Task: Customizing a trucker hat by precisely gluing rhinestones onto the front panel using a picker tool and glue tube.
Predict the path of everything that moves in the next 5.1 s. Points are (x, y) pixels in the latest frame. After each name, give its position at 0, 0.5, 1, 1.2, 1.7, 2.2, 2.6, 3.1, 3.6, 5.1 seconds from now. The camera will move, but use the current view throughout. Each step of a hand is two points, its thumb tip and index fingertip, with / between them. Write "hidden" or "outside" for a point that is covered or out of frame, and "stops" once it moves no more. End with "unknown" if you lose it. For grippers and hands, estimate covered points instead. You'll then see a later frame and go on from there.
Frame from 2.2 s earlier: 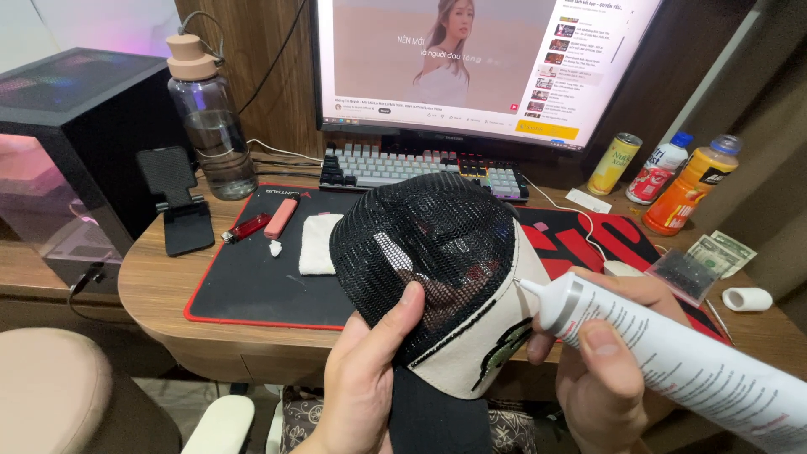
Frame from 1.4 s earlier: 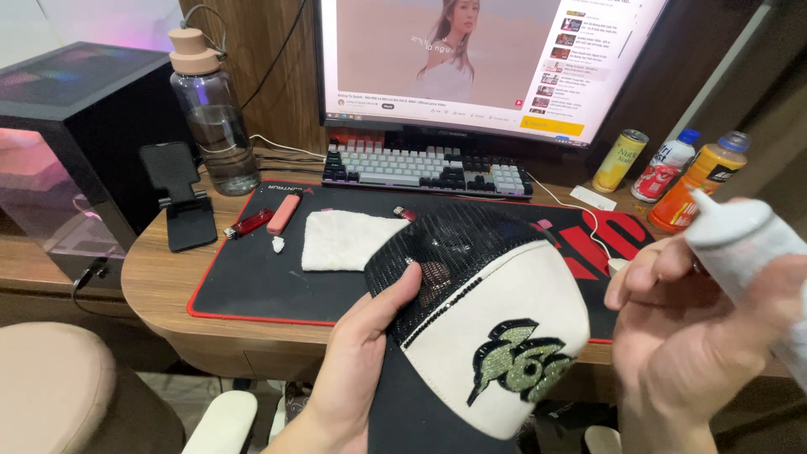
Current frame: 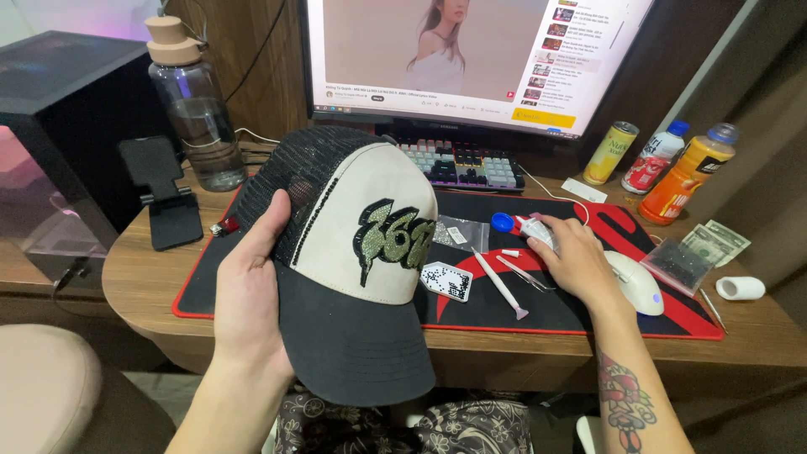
black and white trucker hat: (347, 256) (344, 256) (341, 257) (344, 257) (341, 252) (341, 240) (342, 248) (344, 250) (430, 302) (420, 301)
white glue tube: (545, 237) (531, 246) stops
white rhinestone picker pen with pink end: (499, 284) (484, 261) (499, 246) (542, 236) (490, 233) (484, 242) (480, 243) (493, 238) (648, 293) (640, 300)
left hand: (282, 199)/(321, 179) (276, 198)/(316, 177) (275, 198)/(312, 179) (276, 199)/(314, 178) (282, 195)/(319, 178) (285, 193)/(290, 175) (283, 198)/(294, 177) (292, 201)/(302, 179) (392, 256)/(407, 235) (403, 273)/(424, 249)
right hand: (532, 239)/(542, 217) (480, 260)/(483, 241) (509, 237)/(491, 215) (507, 221)/(493, 210) (461, 253)/(458, 257) (456, 261)/(454, 267) (456, 262)/(454, 267) (465, 255)/(462, 261) (556, 268)/(543, 272) (535, 271)/(526, 273)

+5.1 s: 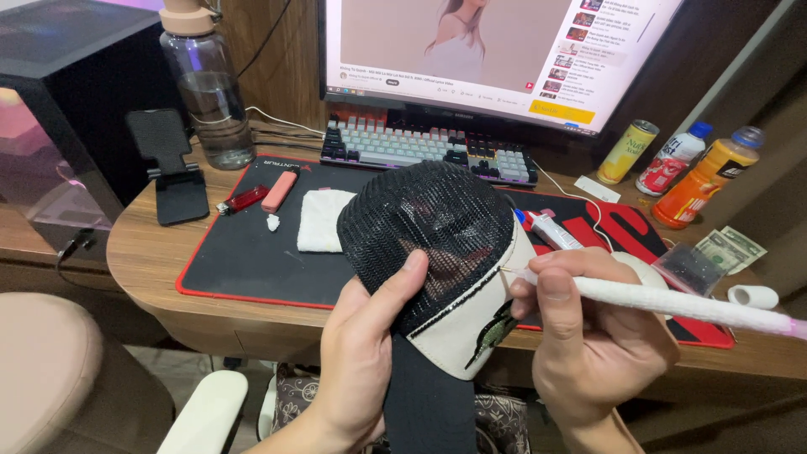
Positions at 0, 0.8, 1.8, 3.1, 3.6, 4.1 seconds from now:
black and white trucker hat: (431, 290) (407, 269) (258, 182) (267, 183) (404, 275) (418, 283)
white rhinestone picker pen with pink end: (662, 301) (683, 272) (455, 249) (449, 229) (613, 237) (636, 302)
left hand: (415, 260)/(437, 237) (350, 200)/(366, 184) (166, 130)/(193, 100) (187, 131)/(206, 108) (369, 216)/(388, 190) (394, 246)/(421, 221)
right hand: (555, 265)/(544, 267) (610, 251)/(587, 254) (420, 250)/(414, 252) (416, 237)/(415, 241) (564, 226)/(546, 225) (557, 264)/(556, 256)

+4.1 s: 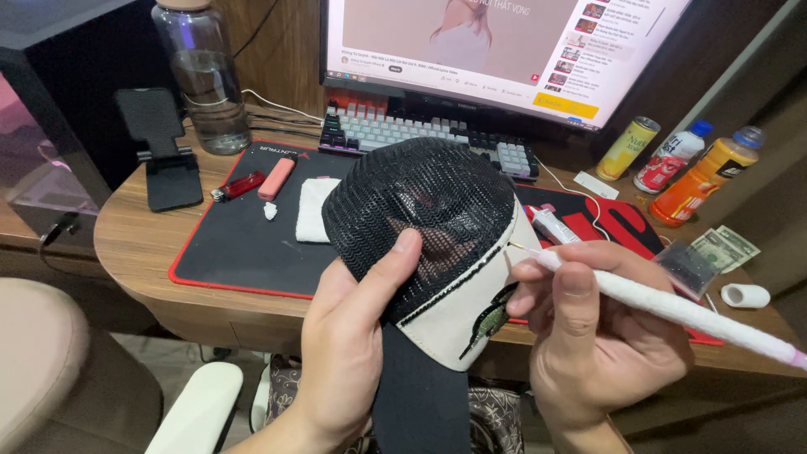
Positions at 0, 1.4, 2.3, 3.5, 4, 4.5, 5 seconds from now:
black and white trucker hat: (429, 277) (424, 276) (426, 276) (425, 275) (426, 275) (360, 227) (290, 188)
white rhinestone picker pen with pink end: (658, 303) (653, 300) (656, 295) (651, 300) (651, 301) (590, 200) (552, 207)
left hand: (405, 239)/(432, 213) (406, 240)/(432, 212) (407, 238)/(435, 212) (409, 240)/(432, 213) (409, 241)/(437, 215) (315, 169)/(326, 147) (214, 124)/(232, 110)
right hand: (576, 261)/(573, 253) (564, 255)/(558, 247) (566, 253)/(559, 250) (563, 258)/(556, 255) (564, 261)/(558, 256) (540, 211)/(531, 220) (515, 214)/(504, 218)

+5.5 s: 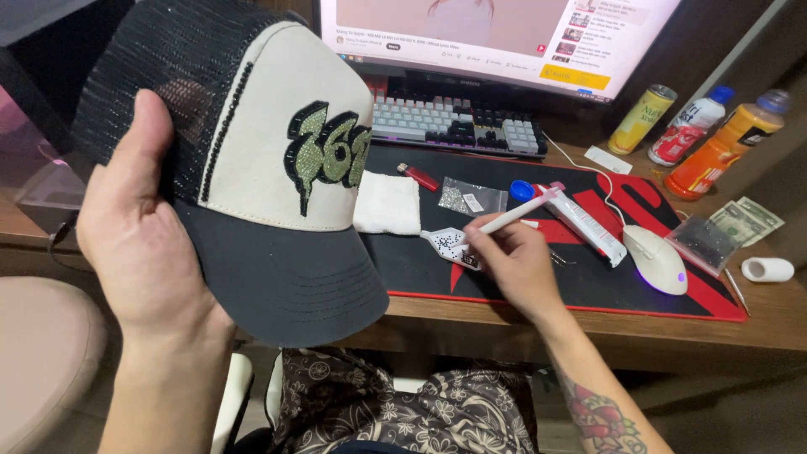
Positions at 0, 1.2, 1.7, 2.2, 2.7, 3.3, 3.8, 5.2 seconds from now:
black and white trucker hat: (246, 166) (290, 181) (301, 184) (310, 190) (312, 193) (364, 224) (453, 281) (459, 285)
white glue tube: (585, 226) (585, 226) (585, 226) (573, 214) (580, 217) stops
white rhinestone picker pen with pink end: (507, 218) (634, 213) (628, 205) (615, 206) (609, 205) (655, 184) (717, 268) (713, 279)
left hand: (143, 105)/(161, 72) (219, 123)/(234, 100) (234, 126)/(249, 104) (246, 131)/(258, 110) (252, 134)/(262, 107) (315, 164)/(314, 142) (433, 241)/(457, 218) (443, 254)/(471, 228)
right hand: (471, 229)/(469, 231) (604, 202)/(606, 187) (594, 208)/(592, 212) (588, 205)/(588, 216) (586, 208)/(585, 221) (624, 182)/(620, 187) (635, 259)/(653, 250) (628, 259)/(647, 256)

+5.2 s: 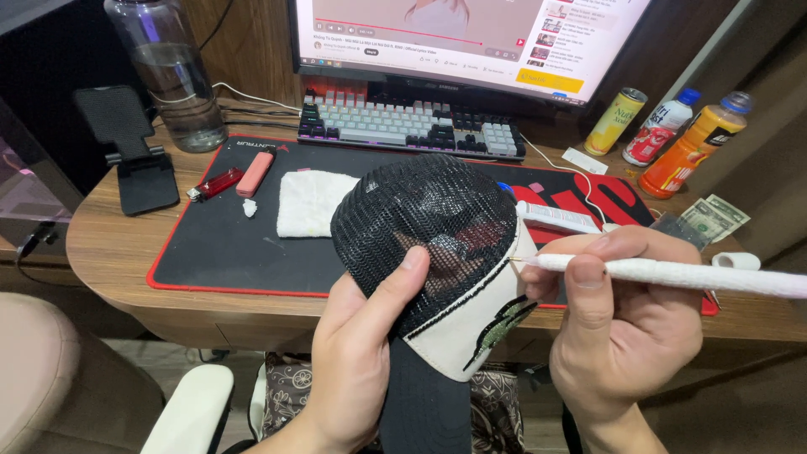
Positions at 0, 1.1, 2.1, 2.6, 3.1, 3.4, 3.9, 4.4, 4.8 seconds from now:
black and white trucker hat: (431, 288) (357, 235) (291, 199) (297, 202) (302, 205) (329, 215) (421, 277) stops
white rhinestone picker pen with pink end: (668, 274) (729, 215) (491, 215) (481, 211) (485, 211) (670, 165) (671, 264) (673, 264) (665, 264)
left hand: (414, 257)/(442, 230) (307, 175)/(314, 152) (230, 142)/(239, 116) (239, 146)/(248, 119) (243, 146)/(252, 118) (278, 161)/(286, 140) (393, 231)/(419, 214) (403, 243)/(431, 217) (407, 244)/(438, 217)
right hand: (589, 257)/(608, 253) (663, 194)/(688, 162) (457, 233)/(455, 236) (453, 232)/(450, 237) (459, 229)/(456, 231) (622, 163)/(611, 168) (578, 255)/(563, 249) (576, 244)/(564, 243) (574, 244)/(562, 242)

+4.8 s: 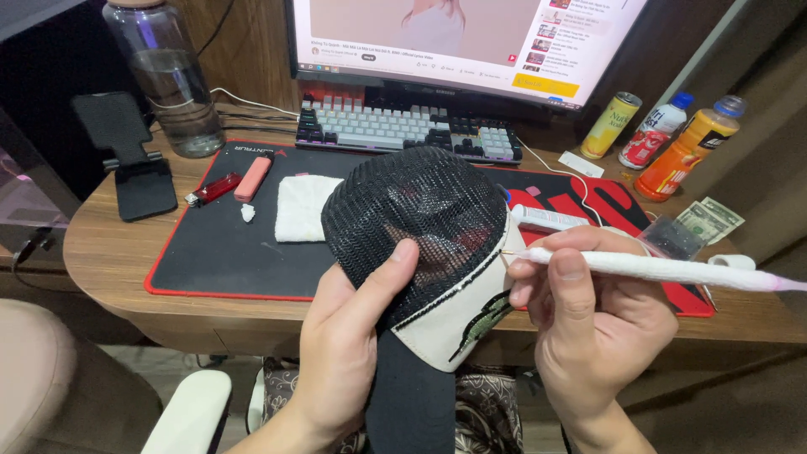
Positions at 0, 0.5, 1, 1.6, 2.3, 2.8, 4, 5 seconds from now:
black and white trucker hat: (419, 280) (419, 281) (398, 268) (336, 241) (337, 239) (339, 240) (381, 262) (420, 274)
white rhinestone picker pen with pink end: (658, 267) (658, 265) (651, 213) (495, 214) (488, 217) (470, 221) (579, 203) (638, 268)
left hand: (404, 249)/(435, 222) (403, 249)/(432, 222) (360, 208)/(371, 189) (295, 183)/(300, 164) (298, 182)/(303, 166) (298, 182)/(304, 166) (347, 205)/(347, 191) (400, 242)/(421, 220)
right hand: (569, 248)/(557, 246) (561, 246)/(551, 244) (590, 197)/(576, 201) (461, 233)/(461, 238) (460, 236)/(459, 242) (441, 241)/(440, 245) (531, 204)/(524, 206) (540, 240)/(542, 234)

